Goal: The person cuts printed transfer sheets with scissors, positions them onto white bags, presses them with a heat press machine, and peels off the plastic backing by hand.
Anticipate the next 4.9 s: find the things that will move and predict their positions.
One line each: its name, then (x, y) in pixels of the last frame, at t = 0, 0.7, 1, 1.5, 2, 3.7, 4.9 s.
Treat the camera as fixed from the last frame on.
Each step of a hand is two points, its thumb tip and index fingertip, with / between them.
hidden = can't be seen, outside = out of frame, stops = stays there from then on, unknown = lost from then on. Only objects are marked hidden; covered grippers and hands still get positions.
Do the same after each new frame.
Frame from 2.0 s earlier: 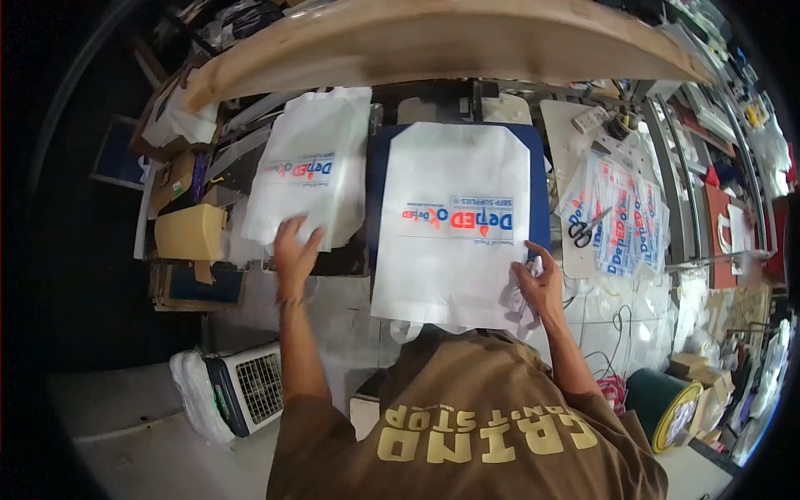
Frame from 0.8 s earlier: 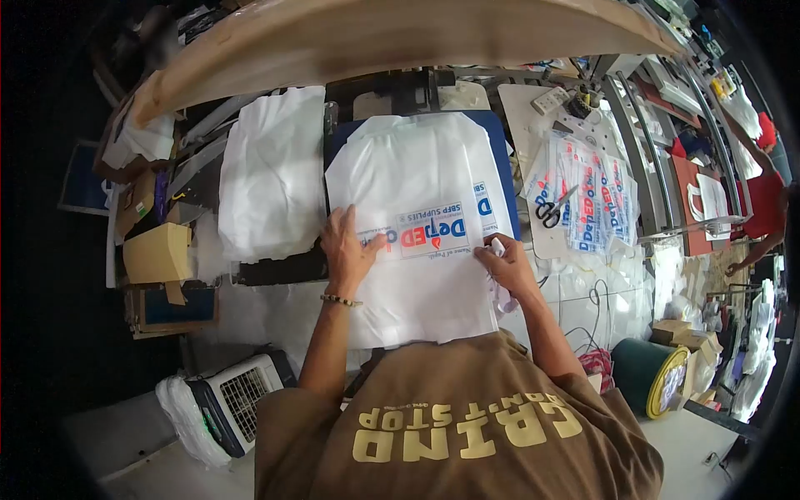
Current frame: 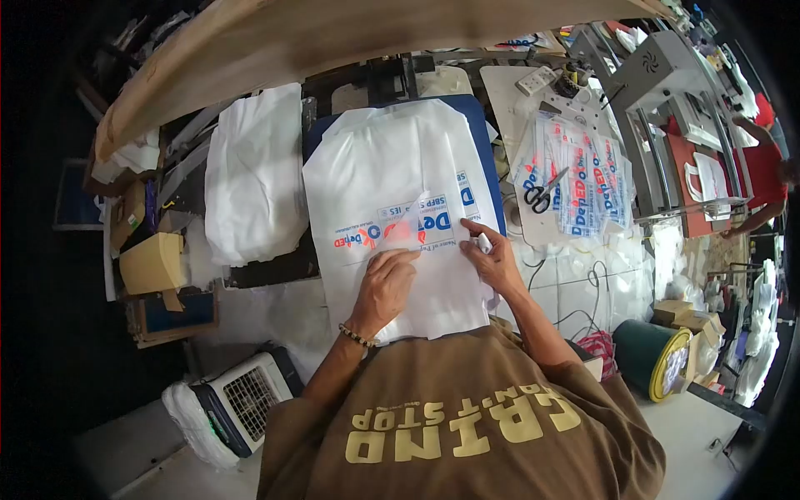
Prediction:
white printed bag: (469, 195) (469, 195) (469, 195) (466, 196) (459, 197) (572, 408) (588, 354)
white printed bag: (394, 225) (394, 225) (395, 223) (391, 226) (379, 222) (390, 180) (400, 187)
clear plastic backing film: (398, 229) (403, 229) (394, 229) (390, 230) (378, 224) (379, 160) (419, 184)
crumpled white cloth: (489, 285) (490, 287) (495, 279) (494, 267) (472, 265) (544, 392) (489, 250)
left hand: (411, 270)/(410, 270) (383, 239)/(379, 213) (324, 226)/(300, 216) (317, 230)/(309, 232) (304, 224)/(298, 228) (330, 171)/(308, 153) (406, 184)/(406, 176)
right hand: (463, 240)/(462, 220) (462, 245)/(463, 222) (474, 230)/(482, 207) (471, 224)/(488, 203) (459, 227)/(480, 200) (562, 385)/(561, 385) (435, 211)/(432, 196)

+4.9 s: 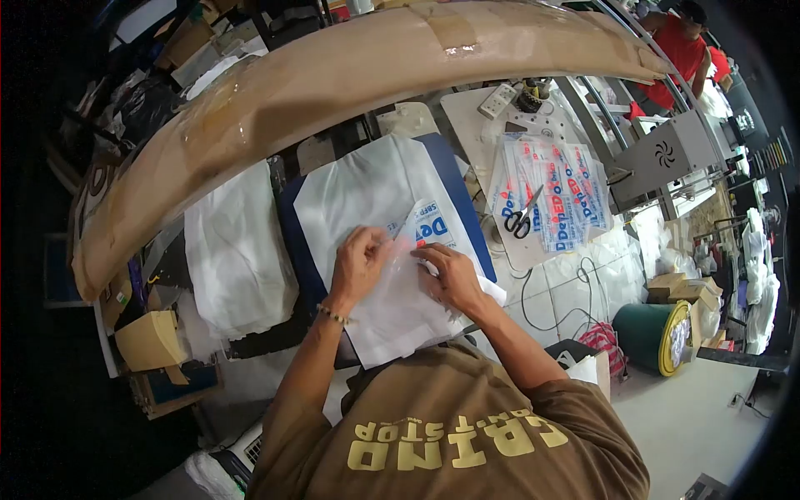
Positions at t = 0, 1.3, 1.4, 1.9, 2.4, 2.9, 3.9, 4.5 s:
crumpled white cloth: (481, 295) (488, 298) (488, 298) (476, 299) (477, 299) (477, 299) (423, 288) (423, 287)
left hand: (390, 246)/(388, 238) (395, 223)/(403, 217) (396, 223)/(405, 218) (383, 219)/(393, 206) (393, 218)/(396, 209) (391, 225)/(398, 215) (405, 236)/(416, 213) (412, 230)/(416, 216)
right hand: (423, 267)/(417, 253) (429, 271)/(426, 260) (428, 271)/(425, 259) (402, 274)/(396, 236) (400, 267)/(397, 246) (403, 269)/(401, 254) (426, 235)/(432, 209) (426, 234)/(434, 208)

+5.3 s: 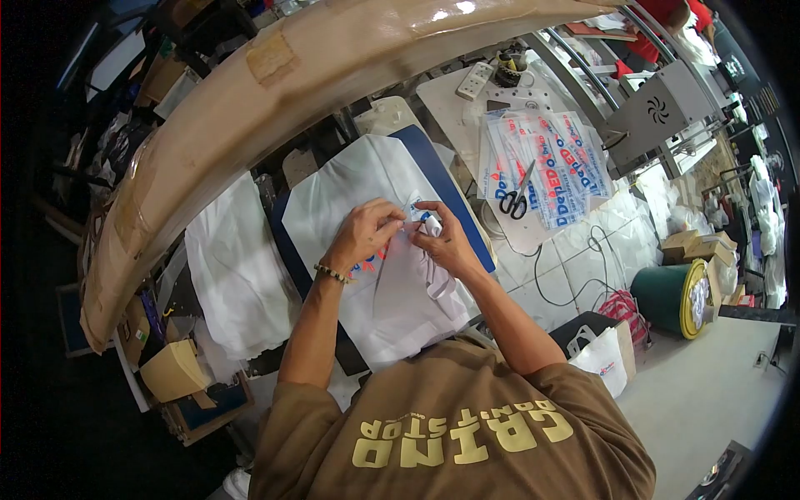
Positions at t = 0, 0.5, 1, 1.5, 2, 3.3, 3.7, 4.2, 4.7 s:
clear plastic backing film: (394, 235) (393, 235) (393, 235) (391, 236) (377, 244) (389, 246) (403, 250) (419, 255) (396, 245)
crumpled white cloth: (418, 285) (416, 285) (417, 285) (416, 286) (418, 284) (474, 307) (472, 308) (471, 307) (478, 295)
left hand: (397, 220)/(400, 214) (393, 221)/(395, 215) (394, 220)/(395, 216) (386, 222)/(390, 217) (345, 250)/(345, 247) (336, 233)/(319, 228) (420, 287)/(426, 283) (430, 304)/(438, 304) (358, 248)/(344, 229)
right hand: (412, 233)/(416, 206) (411, 232)/(415, 209) (413, 232)/(416, 209) (412, 232)/(417, 209) (412, 231)/(415, 208) (455, 278)/(455, 242) (456, 276)/(455, 242) (456, 275)/(455, 242) (459, 264)/(460, 240)

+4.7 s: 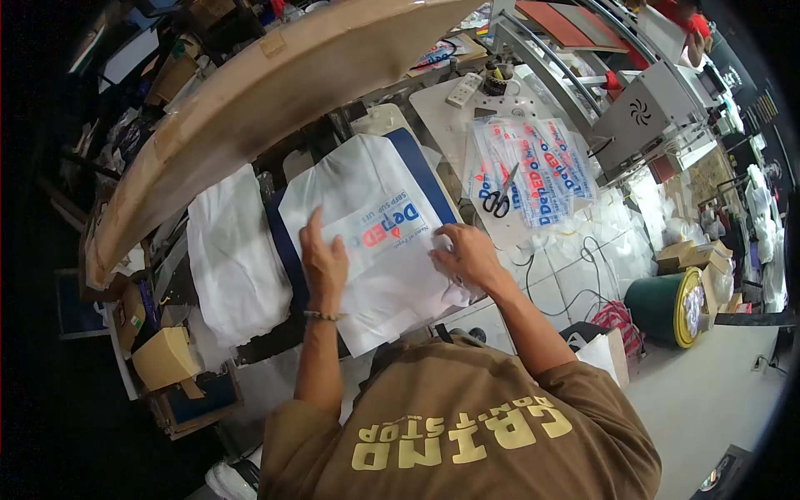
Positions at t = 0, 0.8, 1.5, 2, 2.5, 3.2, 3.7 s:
clear plastic backing film: (381, 234) (381, 234) (379, 230) (377, 225) (366, 207) (287, 351) hidden
crumpled white cloth: (455, 282) (443, 292) (452, 304) (439, 292) (438, 291) (449, 276) (449, 284)
left hand: (343, 232)/(331, 213) (341, 280)/(349, 257) (367, 258)/(367, 252) (369, 207)/(365, 204) (356, 180)/(351, 178) (264, 336)/(264, 335) (328, 286)/(309, 274)
right hand: (437, 252)/(439, 229) (425, 266)/(422, 243) (422, 270)/(417, 243) (422, 269)/(416, 244) (421, 269)/(417, 244) (431, 252)/(442, 223) (434, 256)/(445, 226)

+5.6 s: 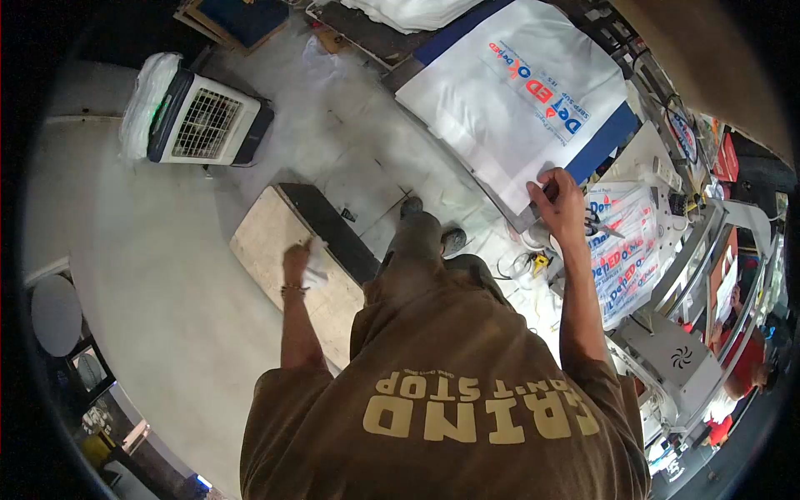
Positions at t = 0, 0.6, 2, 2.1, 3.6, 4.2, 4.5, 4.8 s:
crumpled white cloth: (312, 271) (546, 239) (617, 192) (624, 179) (647, 165) stops
black-handled scissors: (595, 225) (595, 225) (595, 225) (595, 225) (602, 231) stops
small printed transfer sheet piece: hidden (684, 140) (684, 140) (684, 140) (684, 140) (683, 144) (683, 136) (723, 146)
left hand: (313, 240)/(303, 250) (552, 271)/(574, 218) (626, 184)/(636, 180) (634, 174)/(643, 169) (595, 224)/(600, 223) (600, 224)/(601, 223) (603, 226)/(601, 223) (596, 227)/(595, 223)
right hand: (533, 184)/(545, 180) (563, 230)/(560, 197) (621, 254)/(631, 257) (619, 259)/(635, 267) (705, 233)/(702, 238) (677, 143)/(683, 137) (686, 139)/(685, 138) (721, 149)/(726, 145)

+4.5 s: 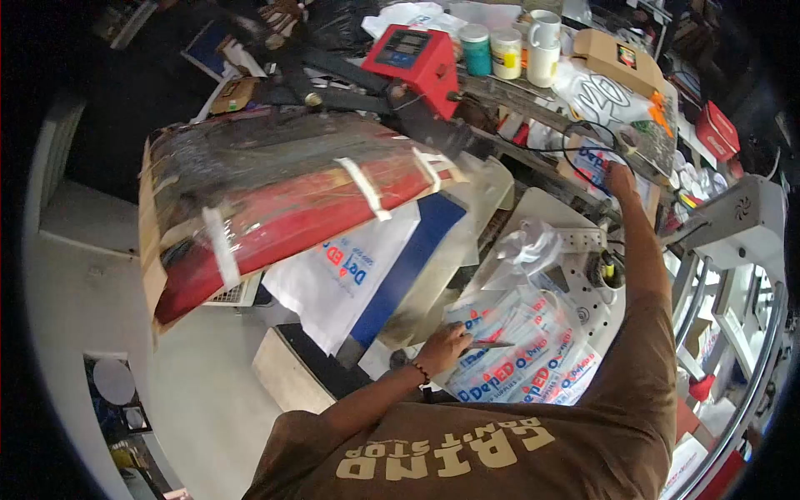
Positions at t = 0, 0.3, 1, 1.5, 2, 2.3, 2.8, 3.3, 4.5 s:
small printed transfer sheet piece: (600, 167) (640, 143) (348, 309) (335, 305) (329, 302) (325, 280) (340, 264) (319, 309) (315, 330)
left hand: (465, 344)/(464, 341) (463, 346)/(463, 341) (340, 322)/(344, 295) (317, 294)/(315, 280) (316, 302)/(320, 292) (313, 283)/(319, 271) (326, 266)/(330, 254) (304, 305)/(313, 297) (302, 320)/(310, 315)
right hand: (608, 168)/(608, 165) (641, 150)/(647, 137) (365, 312)/(373, 308) (352, 316)/(367, 298) (347, 309)/(360, 299) (344, 290)/(355, 281) (347, 300)/(351, 293) (338, 317)/(352, 319) (353, 322)/(359, 327)

